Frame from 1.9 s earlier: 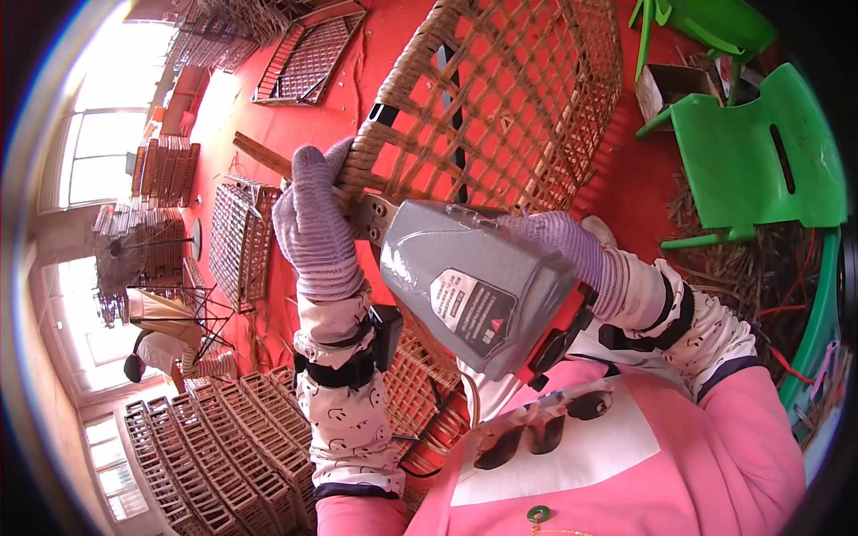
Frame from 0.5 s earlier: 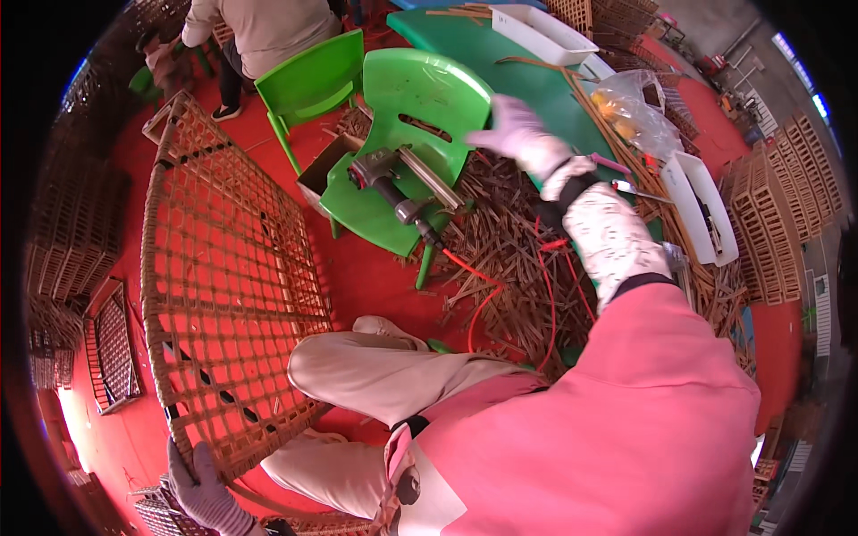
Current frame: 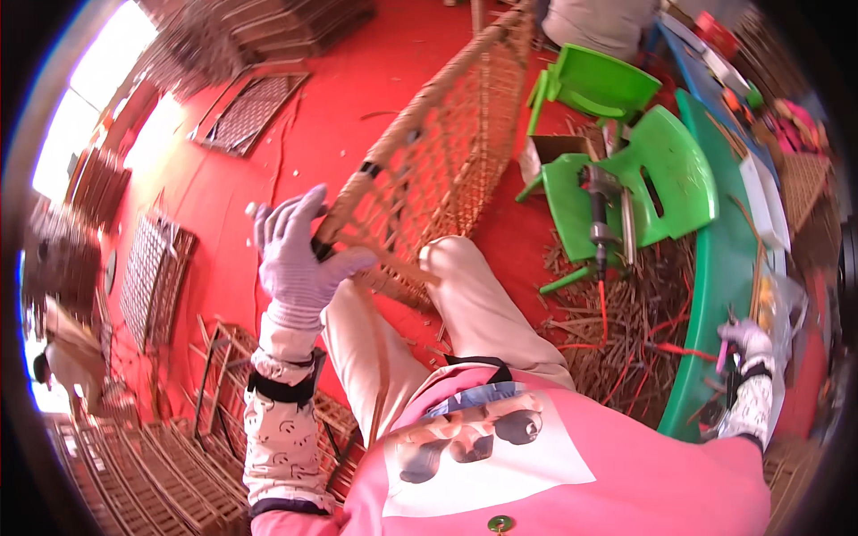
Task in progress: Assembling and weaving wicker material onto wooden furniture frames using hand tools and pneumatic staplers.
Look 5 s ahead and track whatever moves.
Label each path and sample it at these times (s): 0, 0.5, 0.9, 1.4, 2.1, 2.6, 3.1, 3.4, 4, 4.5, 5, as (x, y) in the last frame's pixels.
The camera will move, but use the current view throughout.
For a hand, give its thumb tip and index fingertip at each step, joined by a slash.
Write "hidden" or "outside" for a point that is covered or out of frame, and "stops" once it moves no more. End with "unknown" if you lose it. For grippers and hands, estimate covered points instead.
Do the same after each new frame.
woven wicker frame panel: (436, 167) (411, 172) (371, 185) (351, 200) (359, 199) (403, 189) (446, 172) (393, 271) (376, 239) (392, 292) (428, 238)
pink-handled snips: (725, 348) (727, 215) (349, 160) (285, 180) (301, 169) (736, 273) hidden hidden hidden (702, 354) (702, 354)
long brown wicker strip: (366, 353) (374, 351) (332, 330) (325, 317) (335, 323) (363, 333) (395, 353) (452, 188) (321, 295) (260, 251) (291, 260)
left hand: (368, 250)/(325, 190) (343, 233)/(326, 191) (290, 219)/(295, 192) (282, 216)/(275, 169) (297, 232)/(266, 170) (345, 229)/(315, 206) (365, 261)/(338, 230) (385, 255)/(341, 231) (422, 326)/(367, 293) (402, 329)/(380, 318) (333, 292)/(330, 282)
right hand: (724, 336)/(729, 337) (720, 238)/(729, 216) (395, 160)/(374, 122) (330, 174)/(298, 133) (349, 161)/(321, 130) (722, 267)/(734, 258) (384, 284)/(343, 240) (341, 213)/(330, 258) (269, 372)/(322, 402) (222, 291)/(276, 320) (370, 362)/(354, 262)

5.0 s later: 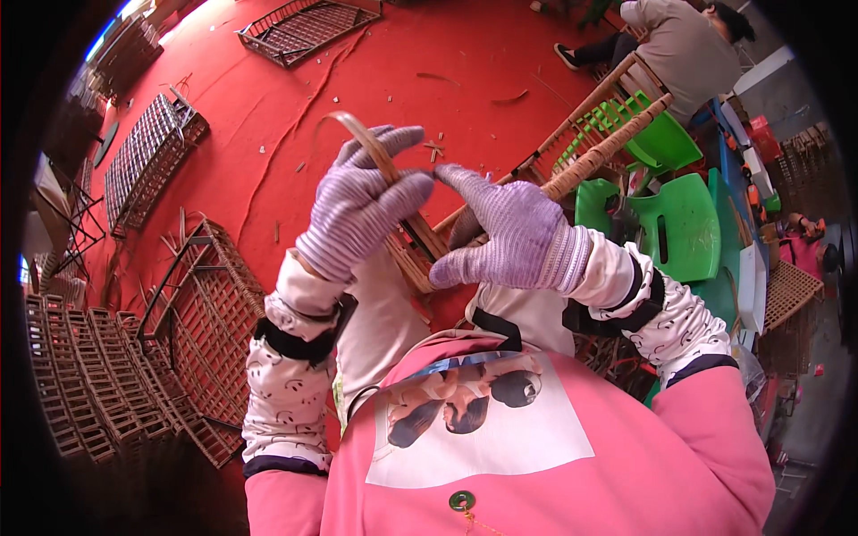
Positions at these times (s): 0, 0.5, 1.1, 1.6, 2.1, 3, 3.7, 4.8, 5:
woven wicker frame panel: (543, 181) (580, 178) (538, 172) (509, 188) (441, 219) (408, 233) (548, 171) (539, 178) (552, 176)
gray pneumatic staple gun: (625, 214) (625, 214) (622, 228) (695, 224) (598, 168) (548, 150) (689, 245) (616, 243) (616, 243)
pink-handled snips: (682, 380) (682, 380) (682, 380) (682, 380) (682, 380) (682, 380) hidden (680, 371) (713, 360)
long brown wicker strip: (375, 150) (358, 128) (373, 208) (357, 141) (373, 117) (374, 112) (347, 145) (272, 106) (257, 99)
left hand: (425, 193)/(420, 183) (401, 179)/(414, 160) (357, 187)/(370, 170) (402, 171)/(415, 156) (407, 174)/(424, 158) (403, 163)/(415, 151) (402, 194)/(404, 147) (317, 155)/(344, 143) (305, 138)/(329, 137)
right hand: (438, 275)/(447, 177) (503, 235)/(509, 171) (599, 250)/(612, 234) (688, 235)/(685, 237) (619, 292)/(597, 232) (588, 270)/(550, 216) (684, 239)/(678, 228) (684, 377)/(700, 369) (705, 362)/(706, 352)

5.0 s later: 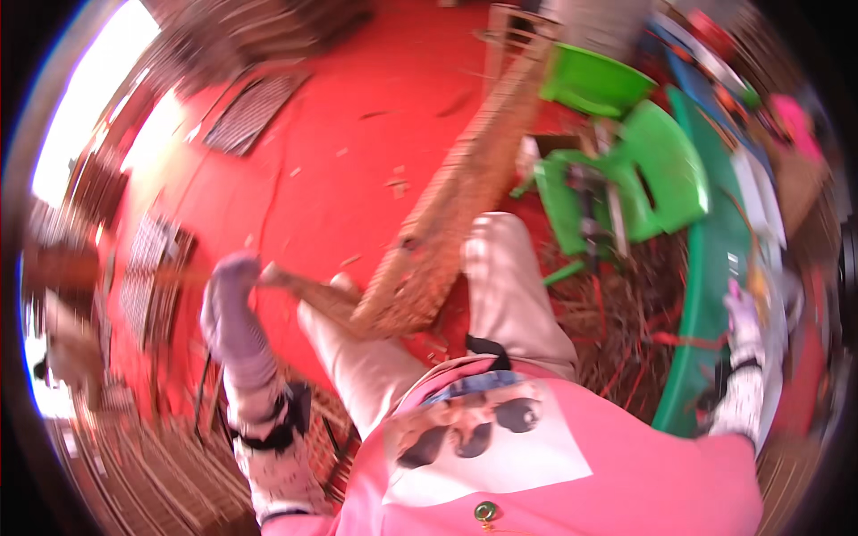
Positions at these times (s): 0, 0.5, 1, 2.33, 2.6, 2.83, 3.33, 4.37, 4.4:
woven wicker frame panel: (449, 201) (336, 316) (312, 334) (462, 186) (495, 176) (490, 164) (463, 211) (439, 208) (431, 210)
pink-handled snips: (735, 284) (385, 189) (368, 255) (626, 258) stops
long brown wicker strip: (174, 275) (233, 206) (219, 225) hidden hidden hidden hidden hidden hidden
left hand: (220, 285)/(240, 271) (276, 260)/(287, 274) (264, 265)/(281, 275) (352, 356)/(340, 327) (296, 320)/(317, 318) (316, 295)/(322, 292) (353, 327)/(335, 300) (337, 283)/(315, 247) (331, 280)/(308, 243)
right hand: (725, 291)/(725, 279) (418, 172)/(370, 151) (366, 261)/(332, 241) (395, 301)/(382, 301) (372, 284)/(367, 276) (355, 284)/(345, 298) (714, 266)/(712, 263) (726, 314)/(729, 322) (726, 313)/(733, 320)

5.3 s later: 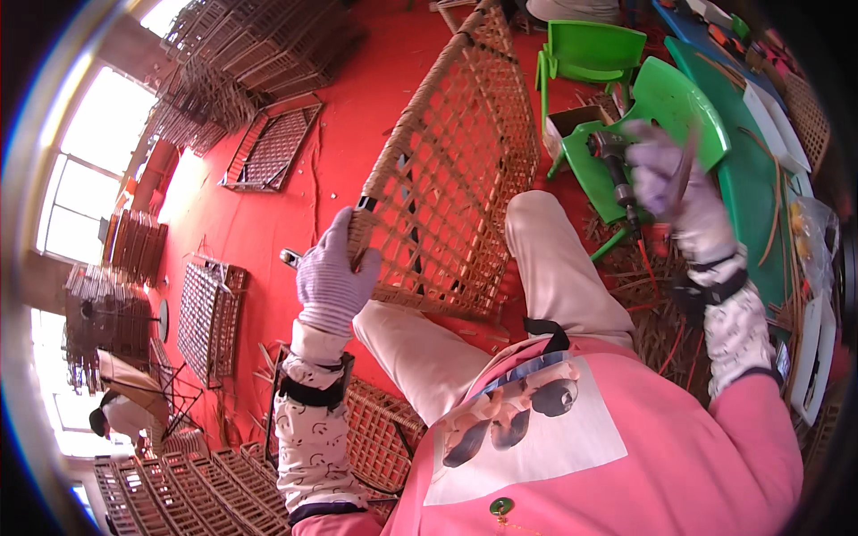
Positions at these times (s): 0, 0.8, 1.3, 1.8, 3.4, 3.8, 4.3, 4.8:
woven wicker frame panel: (449, 174) (412, 196) hidden hidden (477, 176) (480, 191) (472, 207) (487, 201)
metal weaving tool with red cord: (681, 167) (522, 312) (503, 326) (516, 319) (468, 304) (469, 298) (450, 323) (460, 310)
left hand: (368, 252)/(344, 209) (295, 215)/(288, 208) unknown
right hand: (649, 157)/(626, 133) (507, 228)/(506, 223) (512, 350)/(511, 349) (521, 335)/(523, 333) (490, 317)/(502, 330) (486, 315)/(487, 321) (477, 326)/(484, 336) (476, 320)/(486, 329)

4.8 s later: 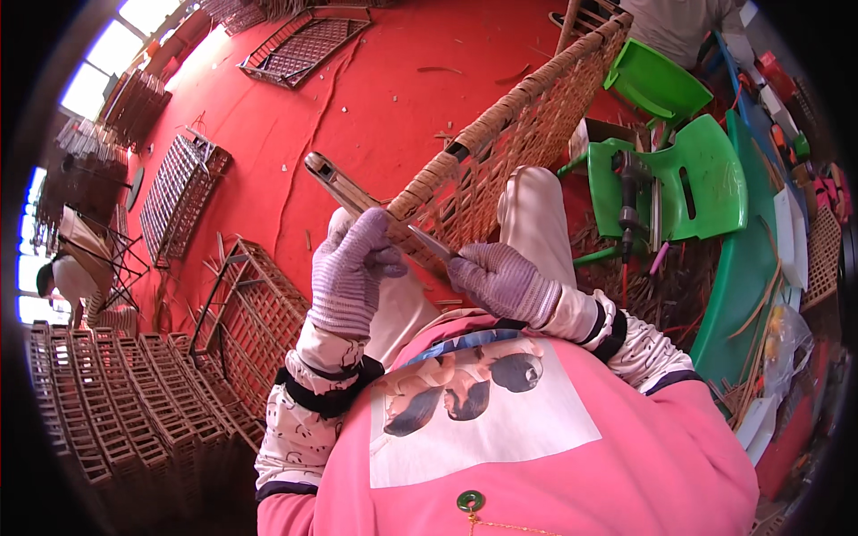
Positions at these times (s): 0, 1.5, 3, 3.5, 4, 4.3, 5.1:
woven wicker frame panel: (509, 154) (472, 134) (443, 141) (466, 145) (479, 139) (493, 134) (458, 160)
metal weaving tool with red cord: (440, 249) (422, 162) (398, 159) (461, 158) (458, 153) (466, 149) (515, 168)
left hand: (370, 214)/(382, 220) (318, 181)/(308, 136) (309, 164)/(304, 128) (373, 139)/(363, 116) (374, 138)/(369, 109) (431, 128)/(432, 90) (406, 147)/(410, 101)
right hand: (449, 267)/(455, 282) (426, 174)/(436, 196) (401, 166)/(408, 188) (460, 174)/(464, 195) (456, 170)/(461, 196) (465, 163)/(473, 192) (511, 176)/(512, 193)

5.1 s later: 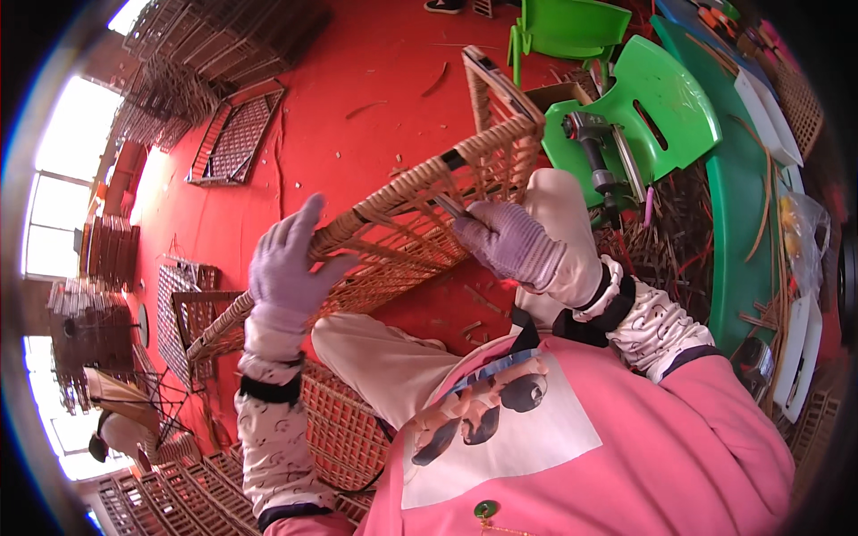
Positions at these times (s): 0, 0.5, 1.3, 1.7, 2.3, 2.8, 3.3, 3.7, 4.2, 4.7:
woven wicker frame panel: (395, 234) (388, 247) (424, 239) (453, 225) (462, 236) (359, 269) (343, 282) (350, 291) (358, 295) (373, 275)
metal weaving tool with red cord: (456, 210) (445, 218) (491, 198) (517, 187) (504, 193) (528, 142) (507, 106) (501, 71) (448, 76) (516, 195)
left hand: (343, 246)/(322, 203) (352, 229)/(332, 195) (445, 176)/(416, 143) (462, 168)/(450, 128) (454, 205)/(461, 156) (480, 215)/(456, 184) (454, 235)/(426, 194) (462, 262)/(438, 220) (481, 254)/(447, 233) (392, 260)/(379, 220)
right hand: (454, 224)/(465, 235) (454, 238)/(472, 262) (502, 212)/(507, 234) (527, 207)/(532, 212) (517, 209)/(521, 202) (508, 182)/(507, 180) (494, 139)/(512, 158) (474, 111)/(476, 102) (441, 115)/(454, 110) (477, 224)/(478, 187)

